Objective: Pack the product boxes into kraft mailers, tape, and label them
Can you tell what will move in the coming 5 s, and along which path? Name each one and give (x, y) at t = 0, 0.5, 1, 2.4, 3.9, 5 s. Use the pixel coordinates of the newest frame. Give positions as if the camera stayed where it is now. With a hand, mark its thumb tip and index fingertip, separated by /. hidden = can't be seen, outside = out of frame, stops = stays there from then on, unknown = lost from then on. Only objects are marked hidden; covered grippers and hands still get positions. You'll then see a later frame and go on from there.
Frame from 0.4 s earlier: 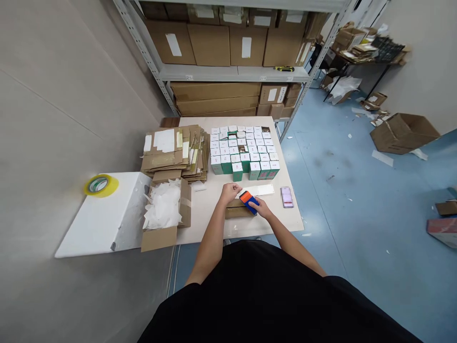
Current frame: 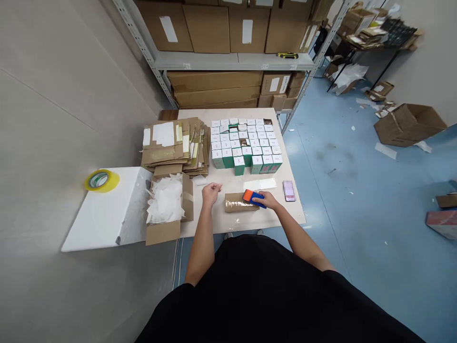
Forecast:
orange and blue tape dispenser: (253, 198) (245, 199) (244, 199) (278, 198) (279, 203) (233, 201)
small kraft mailer box: (240, 202) (240, 202) (241, 202) (245, 199) (251, 200) (233, 203)
left hand: (221, 184)/(221, 188) (218, 197)/(219, 203) (229, 200)/(229, 203) (230, 198)/(232, 200) (241, 193)/(240, 192) (222, 196)/(223, 197)
right hand: (253, 199)/(257, 200) (242, 202)/(250, 201) (243, 201)/(250, 201) (275, 200)/(282, 200) (275, 203)/(284, 204) (229, 200)/(237, 198)

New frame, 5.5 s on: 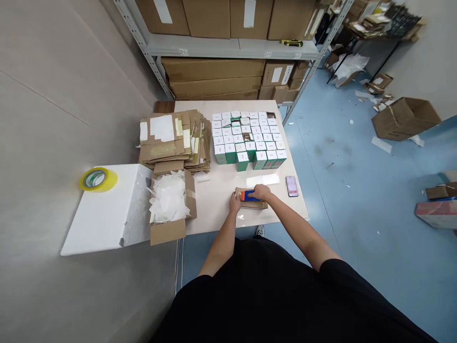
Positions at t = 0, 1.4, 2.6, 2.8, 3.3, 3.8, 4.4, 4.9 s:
orange and blue tape dispenser: (250, 196) (246, 193) (262, 191) (262, 193) (269, 196) (280, 205) stops
small kraft mailer box: (251, 199) (233, 195) (235, 195) (235, 195) (234, 194) (233, 195) (237, 197) (237, 192)
left hand: (238, 193)/(237, 192) (217, 190)/(215, 190) (226, 187)/(224, 188) (226, 187)/(225, 188) (225, 186)/(224, 188) (225, 187)/(224, 189) (230, 192)/(224, 187) (232, 206)/(228, 194)
right hand: (247, 196)/(254, 194) (245, 193)/(254, 194) (261, 192)/(269, 191) (260, 193)/(267, 192) (268, 200)/(272, 197) (280, 209)/(281, 205) (246, 195)/(247, 194) (252, 195)/(253, 188)

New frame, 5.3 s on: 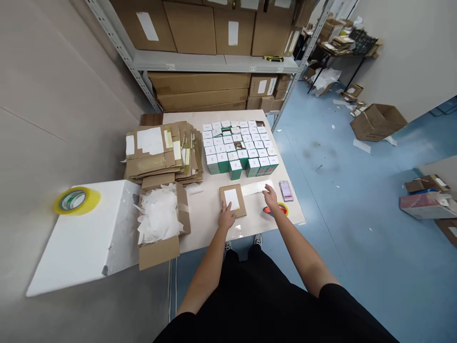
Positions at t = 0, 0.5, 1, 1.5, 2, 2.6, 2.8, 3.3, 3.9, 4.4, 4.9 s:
white adhesive label: hidden hidden (262, 185) (265, 179) (287, 181) (280, 181) (266, 185) (247, 194) (234, 180) stops
left hand: (236, 213)/(231, 201) (234, 216)/(229, 205) (232, 217)/(229, 206) (260, 183)/(259, 176) (277, 181)/(274, 181) (264, 183)/(259, 180) (249, 181)/(253, 189) (235, 196)/(233, 194) (233, 194)/(226, 196) stops
right hand: (263, 191)/(264, 184) (253, 189)/(257, 186) (258, 189)/(257, 188) (272, 178)/(274, 182) (298, 180)/(299, 184) (293, 181)/(293, 180) (279, 183)/(278, 182) (255, 185)/(251, 183) (249, 195)/(248, 196) stops

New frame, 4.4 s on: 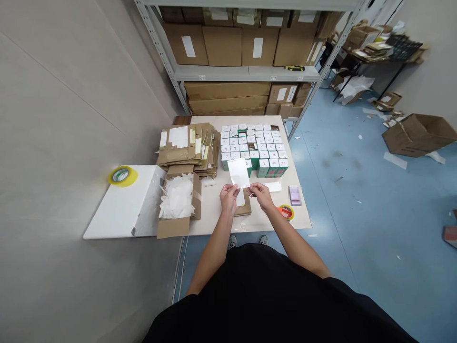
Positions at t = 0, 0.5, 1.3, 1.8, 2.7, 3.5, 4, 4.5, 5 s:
white adhesive label: (239, 173) (239, 173) (245, 187) (245, 184) (234, 178) (199, 185) (186, 193) (234, 181) (239, 188)
translucent label backing sheet: hidden hidden hidden hidden (254, 181) (226, 180) (208, 182) stops
left hand: (237, 185)/(231, 187) (237, 184)/(232, 186) (245, 184)/(246, 185) (247, 185)/(245, 185) (226, 177)/(227, 187) (193, 190)/(198, 194) (187, 198)/(189, 204) (234, 193)/(232, 191) (233, 193)/(231, 195)
right hand: (249, 187)/(250, 189) (250, 186)/(250, 188) (248, 187)/(248, 189) (250, 187)/(252, 189) (262, 180)/(266, 183) (228, 178)/(232, 175) (212, 175)/(217, 173) (234, 185)/(236, 189) (242, 192)/(245, 193)

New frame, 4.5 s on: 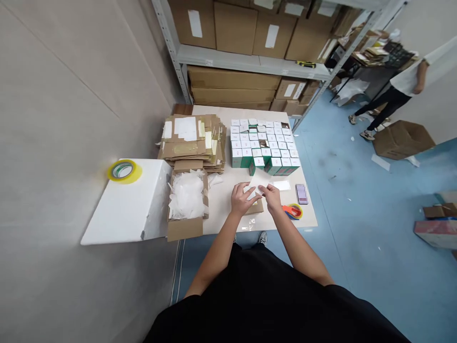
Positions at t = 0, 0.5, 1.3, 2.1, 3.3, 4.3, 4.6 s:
small kraft mailer box: (253, 203) (253, 203) (253, 203) (250, 197) (247, 190) (234, 203) (209, 250)
white adhesive label: (258, 181) (257, 187) (250, 194) (249, 195) hidden hidden hidden
left hand: (257, 193)/(255, 191) (252, 193)/(249, 194) (246, 203)/(247, 202) (250, 207)/(251, 199) (248, 204)/(240, 191) (242, 221)/(224, 210) (221, 270)/(198, 262)
right hand: (259, 185)/(259, 189) (260, 192)/(262, 192) (255, 200)/(259, 198) (256, 200)/(261, 198) (253, 200)/(255, 194) (251, 209)/(245, 199) (230, 251)/(221, 238)

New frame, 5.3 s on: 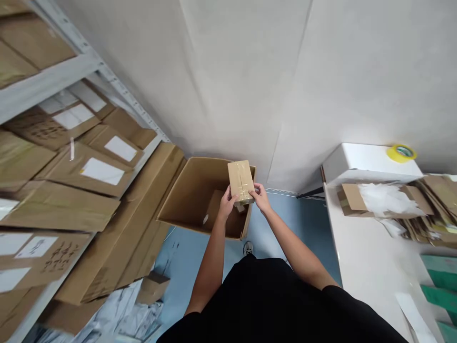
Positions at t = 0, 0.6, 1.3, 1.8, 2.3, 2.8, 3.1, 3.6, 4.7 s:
small kraft mailer box: (241, 181) (233, 207) hidden hidden hidden hidden hidden hidden hidden
green and white product box: (453, 291) (453, 291) (453, 291) (453, 291) (453, 291) (453, 291) (453, 291) (454, 286) (421, 264)
left hand: (238, 193)/(232, 182) (226, 188)/(220, 179) (367, 214)/(367, 199) outside outside outside outside outside (434, 258)/(436, 258)
right hand: (249, 190)/(251, 185) (252, 189)/(255, 181) (413, 247)/(425, 244) outside outside outside outside outside (451, 276)/(439, 272)

